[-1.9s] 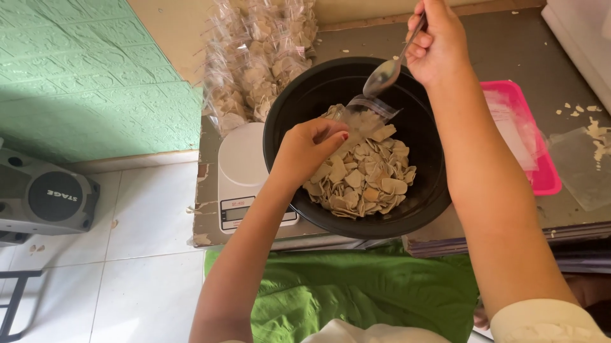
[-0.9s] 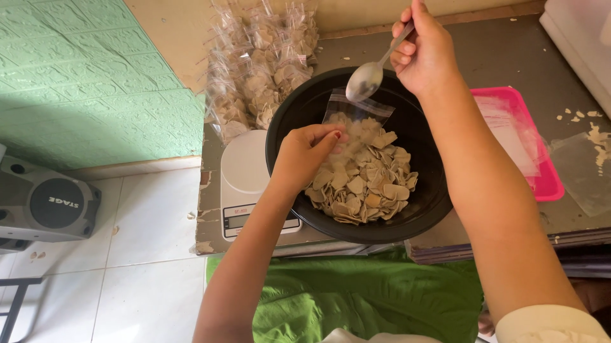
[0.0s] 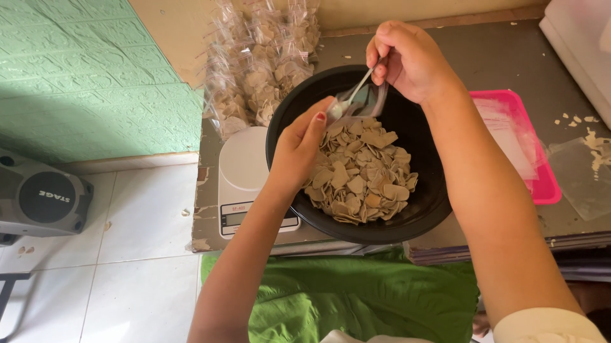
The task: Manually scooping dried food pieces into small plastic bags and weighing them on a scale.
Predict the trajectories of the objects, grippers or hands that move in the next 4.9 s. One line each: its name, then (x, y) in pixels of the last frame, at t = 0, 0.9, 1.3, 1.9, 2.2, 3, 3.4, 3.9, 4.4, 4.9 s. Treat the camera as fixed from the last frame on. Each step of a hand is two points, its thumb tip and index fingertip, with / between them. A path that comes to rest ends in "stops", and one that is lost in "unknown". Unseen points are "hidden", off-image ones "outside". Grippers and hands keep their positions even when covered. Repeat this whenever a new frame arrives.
metal spoon: (357, 89) (330, 68) (330, 72) (329, 79) (321, 87) (364, 22) (370, 87) (354, 98) (346, 102) (342, 108)
small clear zip bag: (351, 110) (305, 83) (318, 92) (315, 85) (315, 90) (313, 90) (314, 86) (316, 87) (310, 87) (310, 86)
left hand: (321, 115)/(334, 99) (298, 111)/(248, 91) (292, 99)/(294, 78) (266, 94)/(288, 86) (266, 94)/(288, 81) (268, 94)/(284, 88) (268, 97)/(284, 87) (266, 96)/(284, 85) stops
right hand: (378, 36)/(386, 53) (376, 45)/(353, 38) (367, 58)/(349, 52) (363, 62)/(345, 57) (359, 69)/(343, 64) outside (384, 38)/(373, 44) (362, 57)/(355, 66) (346, 66)/(334, 72) (345, 68)/(340, 83)

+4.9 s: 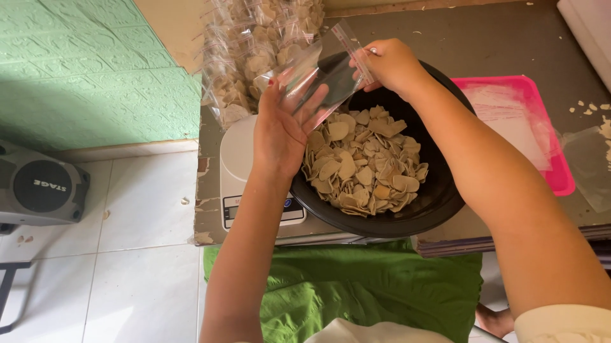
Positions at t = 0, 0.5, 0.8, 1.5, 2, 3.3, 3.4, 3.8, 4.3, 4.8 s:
metal spoon: (353, 94) (357, 99) (356, 102) (346, 104) (344, 100) (400, 51) (389, 51) (415, 27) (343, 95) (337, 102)
small clear zip bag: (323, 71) (324, 71) (324, 71) (321, 70) (321, 69) (331, 83) (338, 83) (320, 74) stops
left hand: (273, 85)/(292, 68) (276, 85)/(294, 70) (275, 84)/(294, 68) (274, 84)/(292, 68) (274, 84)/(292, 70) (289, 81)/(308, 72) (290, 80)/(311, 73) (271, 82)/(294, 70) stops
right hand: (358, 51)/(351, 67) (363, 73)/(355, 82) (358, 63)/(355, 79) (350, 69)/(345, 82) (349, 62)/(345, 76) outside/(428, 16) outside/(416, 6) outside (351, 57)/(339, 59) (339, 65)/(335, 78)

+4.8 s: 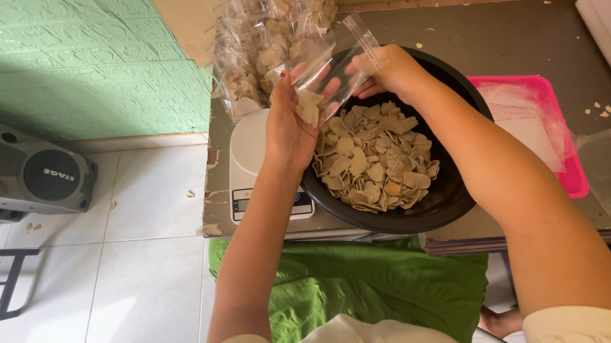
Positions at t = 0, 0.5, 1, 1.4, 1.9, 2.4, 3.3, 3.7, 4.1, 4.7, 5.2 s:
metal spoon: (348, 97) (354, 104) (350, 106) (349, 108) (347, 109) (375, 92) (367, 46) (404, 20) (367, 86) (361, 98) (357, 119)
small clear zip bag: (331, 69) (332, 68) (333, 67) (332, 66) (331, 65) (327, 63) (342, 75) (306, 61) (339, 36) (367, 50) (351, 49)
left hand: (286, 77)/(305, 65) (285, 77)/(305, 64) (288, 77)/(307, 62) (286, 75)/(306, 62) (285, 76)/(306, 61) (281, 76)/(302, 63) (296, 74)/(318, 63) (260, 75)/(289, 56) (298, 28)/(317, 22) (338, 34)/(349, 38) (319, 35)/(338, 34)
right hand: (352, 60)/(347, 73) (352, 75)/(351, 88) (357, 81)/(345, 90) (350, 81)/(344, 89) (349, 78)/(345, 86) (379, 27)/(364, 39) outside outside (349, 49)/(334, 63) (376, 60)/(381, 70) (339, 88)/(341, 103)

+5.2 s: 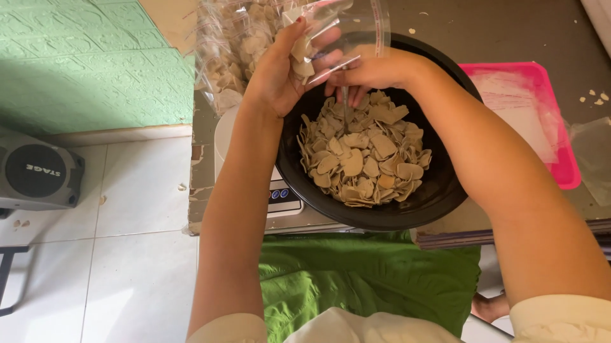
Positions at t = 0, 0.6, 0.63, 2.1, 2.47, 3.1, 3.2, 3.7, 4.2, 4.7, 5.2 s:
metal spoon: (346, 112) (346, 113) (345, 113) (399, 58) (399, 40) (399, 9) (379, 54) (386, 112) (372, 83) (348, 77) (347, 92)
small clear zip bag: (337, 38) (335, 35) (336, 36) (333, 28) (344, 46) (320, 29) (324, 30) stops
left hand: (302, 23)/(323, 22) (291, 17)/(316, 20) (291, 17)/(315, 20) (293, 16)/(313, 18) (313, 28)/(332, 31) (278, 20)/(300, 15) (279, 20)/(302, 15) (291, 20)/(313, 19) stops
right hand: (326, 80)/(329, 95) (333, 76)/(336, 92) (333, 75)/(334, 89) outside/(413, 6) unknown

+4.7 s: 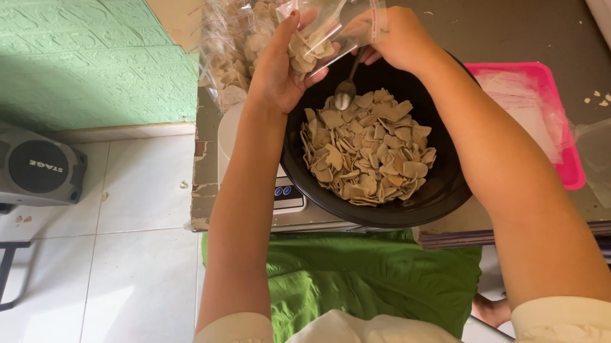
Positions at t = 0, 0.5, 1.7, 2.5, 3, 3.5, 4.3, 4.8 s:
metal spoon: (352, 74) (351, 90) (344, 90) (343, 93) (341, 94) (344, 91) (402, 41) (420, 14)
right hand: (348, 31)/(342, 38) (340, 43)/(339, 49) (343, 45)/(339, 53) (343, 54)/(339, 69) (343, 55)/(336, 69) (353, 43)/(346, 61) outside outside

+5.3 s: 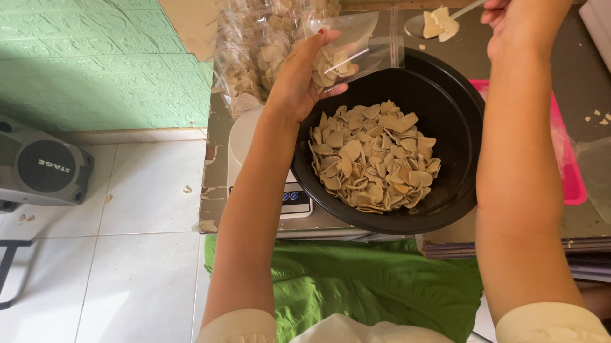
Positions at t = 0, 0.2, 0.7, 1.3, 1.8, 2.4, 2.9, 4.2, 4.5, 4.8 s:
metal spoon: (449, 17) (417, 29) (421, 2) (391, 78) (373, 103) (365, 108) (361, 116) (345, 130) (342, 122) (341, 129)
small clear zip bag: (354, 48) (357, 49) (318, 30) (335, 37) (340, 42) stops
left hand: (323, 32)/(340, 34) (328, 35)/(344, 36) (289, 23)/(309, 26) (306, 23)/(323, 23) (321, 32)/(323, 32) (317, 31)/(323, 27) stops
right hand: outside outside outside (388, 29)/(386, 48) (368, 46)/(359, 58) (359, 53)/(353, 66) (350, 61)/(345, 80) (337, 85)/(331, 101) (343, 65)/(338, 80) (334, 78)/(329, 95)

